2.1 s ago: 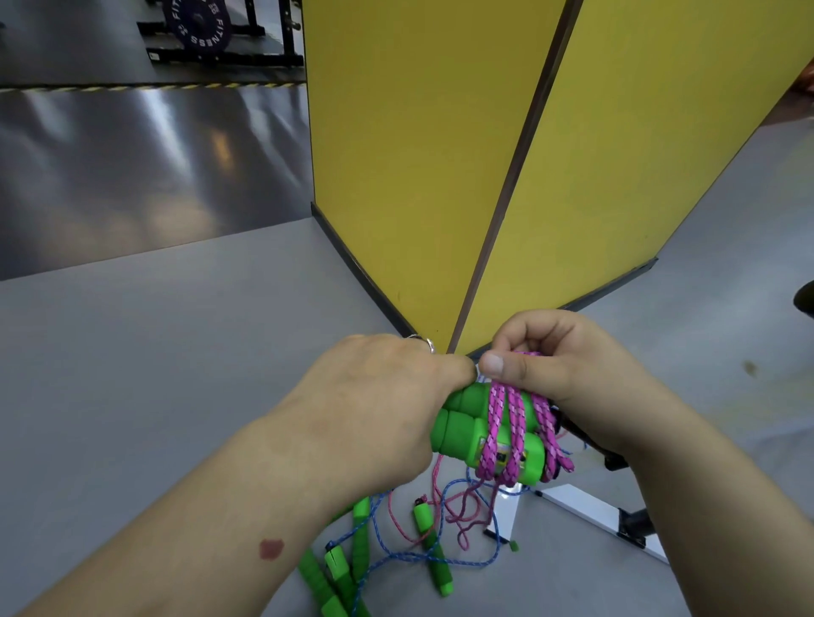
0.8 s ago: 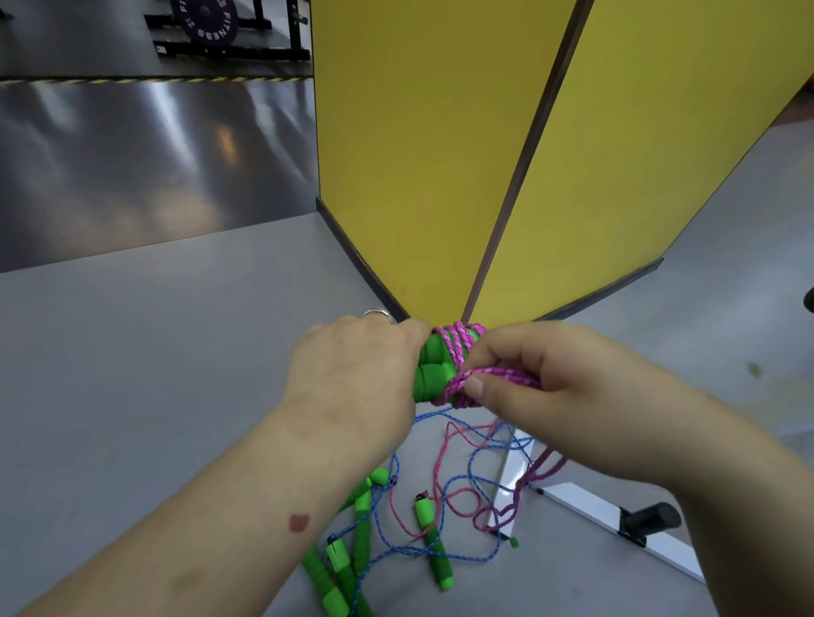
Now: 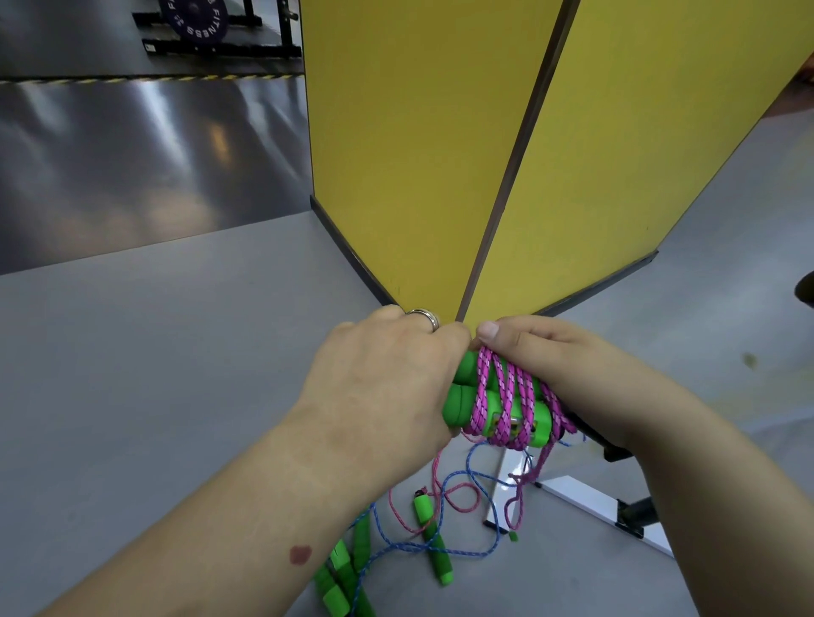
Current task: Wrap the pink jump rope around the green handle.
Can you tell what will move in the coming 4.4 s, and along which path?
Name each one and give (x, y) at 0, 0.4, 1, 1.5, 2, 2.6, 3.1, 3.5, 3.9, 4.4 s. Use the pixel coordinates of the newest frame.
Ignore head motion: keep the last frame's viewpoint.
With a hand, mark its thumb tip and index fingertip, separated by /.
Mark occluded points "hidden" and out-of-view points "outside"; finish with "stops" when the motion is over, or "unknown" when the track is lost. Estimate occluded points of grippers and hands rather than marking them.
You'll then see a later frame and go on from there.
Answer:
pink and white jump rope with green handles: (499, 401) (502, 398) (498, 402) (490, 336) (443, 319) (489, 399) (506, 399) (482, 313) (459, 303) (480, 383)
left hand: (471, 393)/(457, 354) (459, 387)/(459, 354) (449, 434)/(437, 375) (470, 400)/(430, 331) (428, 373)/(386, 309) (447, 440)/(459, 345) (447, 426)/(474, 352) (465, 362)/(446, 286) (433, 349)/(433, 274) (445, 406)/(480, 324)
right hand: (476, 333)/(468, 367) (476, 320)/(461, 359) (485, 333)/(490, 372) (464, 375)/(478, 393) (447, 369)/(476, 393) (475, 336)/(479, 332) (507, 351)/(484, 347) (467, 362)/(499, 383) (449, 366)/(465, 391) (476, 353)/(486, 356)

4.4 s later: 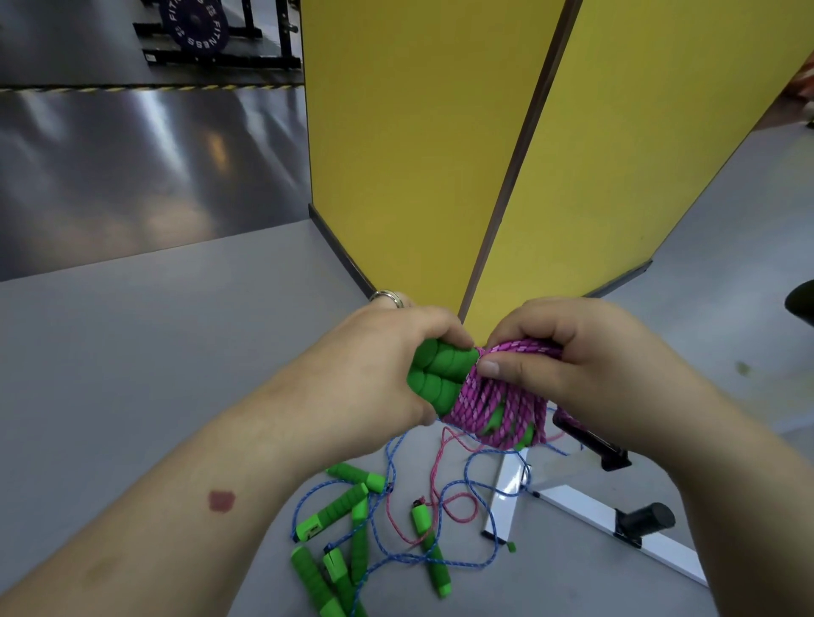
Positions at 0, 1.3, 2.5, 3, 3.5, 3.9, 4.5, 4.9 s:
pink and white jump rope with green handles: (481, 394) (492, 371) (444, 396) (428, 415) (425, 424) (428, 401) (436, 413) (437, 416)
left hand: (446, 417)/(480, 336) (445, 359)/(464, 262) (467, 318)/(464, 266) (509, 347)/(491, 290) (506, 372)/(514, 290) (460, 305)/(458, 263) (411, 268)/(443, 270) (424, 302)/(424, 281)
right hand: (477, 365)/(487, 368) (501, 305)/(497, 307) (477, 317)/(486, 305) (517, 287)/(500, 280) (491, 322)/(465, 322) (474, 352)/(446, 331) (460, 358)/(432, 336) (484, 369)/(459, 379)

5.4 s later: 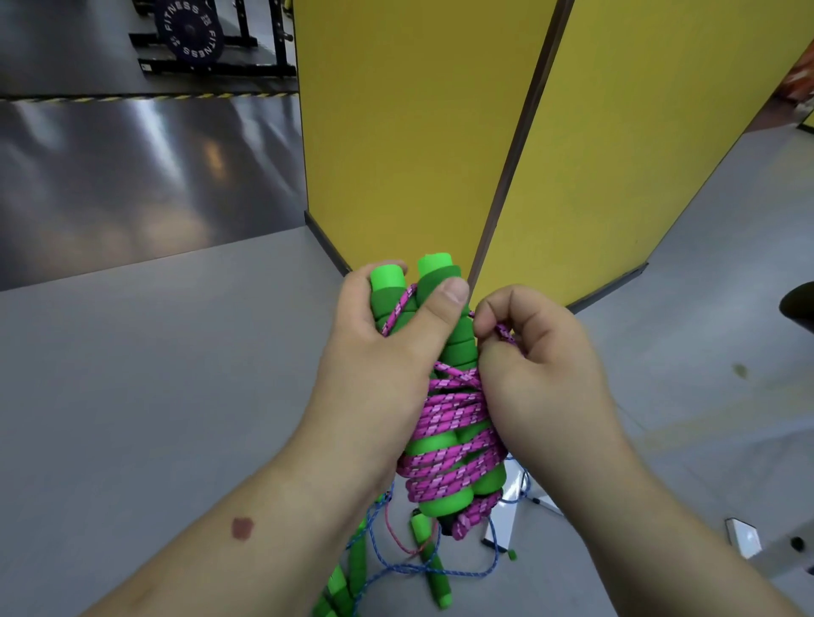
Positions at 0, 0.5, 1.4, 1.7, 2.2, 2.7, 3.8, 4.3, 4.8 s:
pink and white jump rope with green handles: (445, 401) (425, 419) (498, 404) (583, 383) (714, 347) (804, 367) outside outside outside
left hand: (467, 284)/(433, 274) (468, 317)/(459, 296) (499, 317)/(512, 315) (589, 299)/(579, 301) (732, 275)/(700, 256) (803, 289)/(769, 273) outside outside outside
right hand: (490, 345)/(472, 342) (504, 353)/(476, 301) (567, 329)/(541, 301) (636, 305)/(616, 287) (771, 275)/(754, 270) outside outside outside outside

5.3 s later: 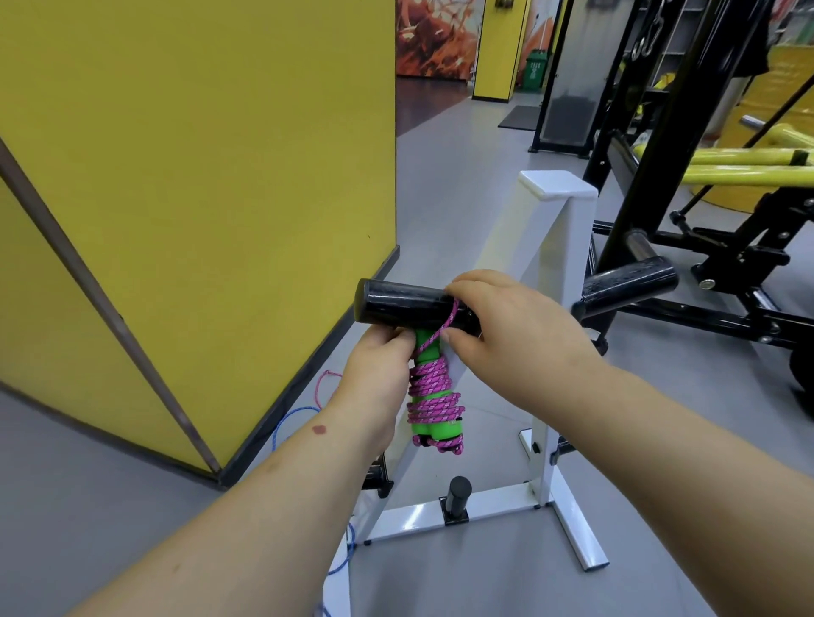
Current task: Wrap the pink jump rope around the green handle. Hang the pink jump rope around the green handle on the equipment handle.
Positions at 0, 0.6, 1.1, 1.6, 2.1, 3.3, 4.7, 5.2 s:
pink and white jump rope with green handles: (434, 388) (412, 400) stops
pink and orange jump rope with green handles: (326, 384) (326, 384) (326, 384) (326, 384) outside outside outside outside
left hand: (415, 335)/(430, 316) (303, 372)/(297, 329) (35, 595)/(45, 515) outside outside outside outside outside
right hand: (444, 323)/(447, 307) (348, 366)/(345, 290) (137, 544)/(127, 463) outside/(173, 608) outside outside unknown

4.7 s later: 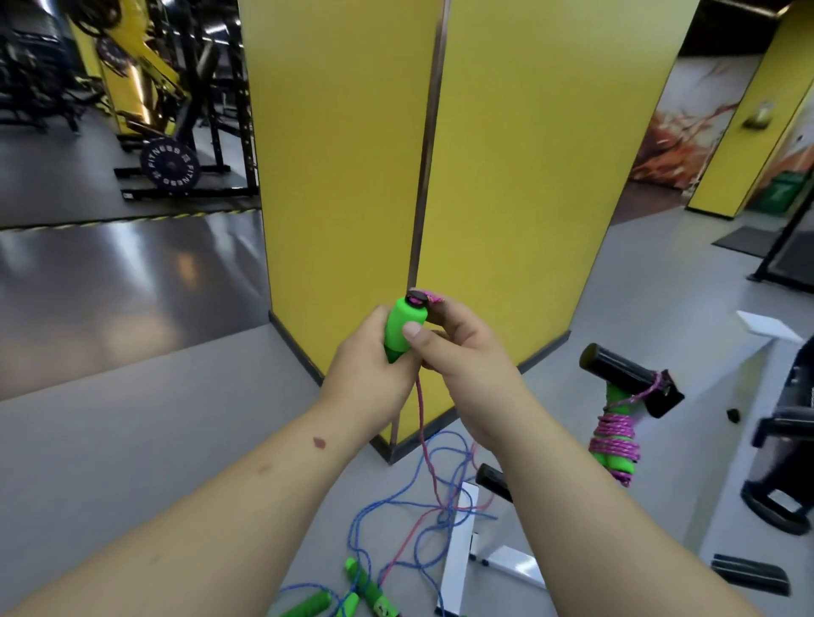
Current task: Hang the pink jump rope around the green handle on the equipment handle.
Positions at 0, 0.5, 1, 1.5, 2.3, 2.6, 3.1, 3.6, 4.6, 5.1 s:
pink and orange jump rope with green handles: (403, 331) (387, 361) (363, 391) (344, 414) (326, 409) (356, 429) (326, 402) (354, 420) (352, 420) (318, 397)
left hand: (422, 338)/(422, 323) (397, 370)/(401, 358) (376, 405)/(378, 393) (374, 400)/(371, 392) (350, 386)/(343, 376) (389, 408)/(390, 385) (348, 374)/(343, 362) (391, 403)/(388, 382) (388, 396)/(382, 378) (344, 367)/(342, 356)
right hand: (407, 331)/(404, 302) (399, 359)/(397, 332) (374, 403)/(367, 376) (390, 387)/(373, 390) (378, 423)/(364, 432) (385, 376)/(374, 373) (373, 412)/(359, 421) (383, 375)/(386, 370) (382, 373)/(375, 376) (367, 398)/(354, 400)

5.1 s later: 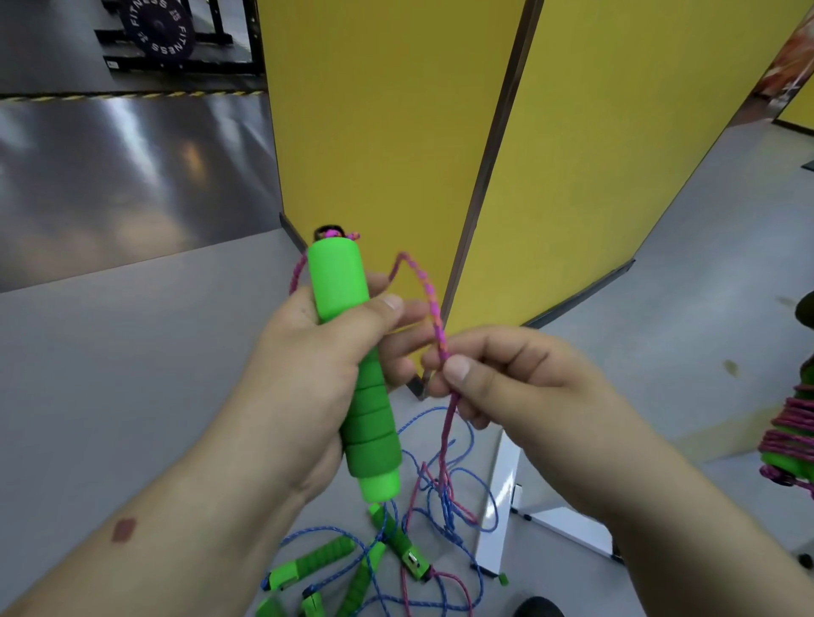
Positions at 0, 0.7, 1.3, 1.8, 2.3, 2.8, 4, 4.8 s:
pink and orange jump rope with green handles: (356, 363) (338, 346) (379, 371) (404, 400) (351, 342) (380, 376) (321, 325) (354, 361)
blue jump rope with green handles: (443, 502) (443, 502) (443, 502) (443, 502) (443, 502) (443, 502) (464, 420) (410, 517)
left hand: (404, 302)/(398, 279) (387, 279)/(370, 259) (441, 318)/(420, 276) (477, 370)/(471, 316) (403, 284)/(382, 248) (449, 329)/(429, 284) (387, 272)/(352, 229) (411, 303)/(393, 255)
right hand: (450, 366)/(423, 367) (435, 395)/(412, 393) (460, 332)/(430, 351) (485, 303)/(462, 277) (438, 374)/(419, 374) (461, 323)/(441, 318) (480, 366)/(444, 343) (462, 327)/(439, 340)

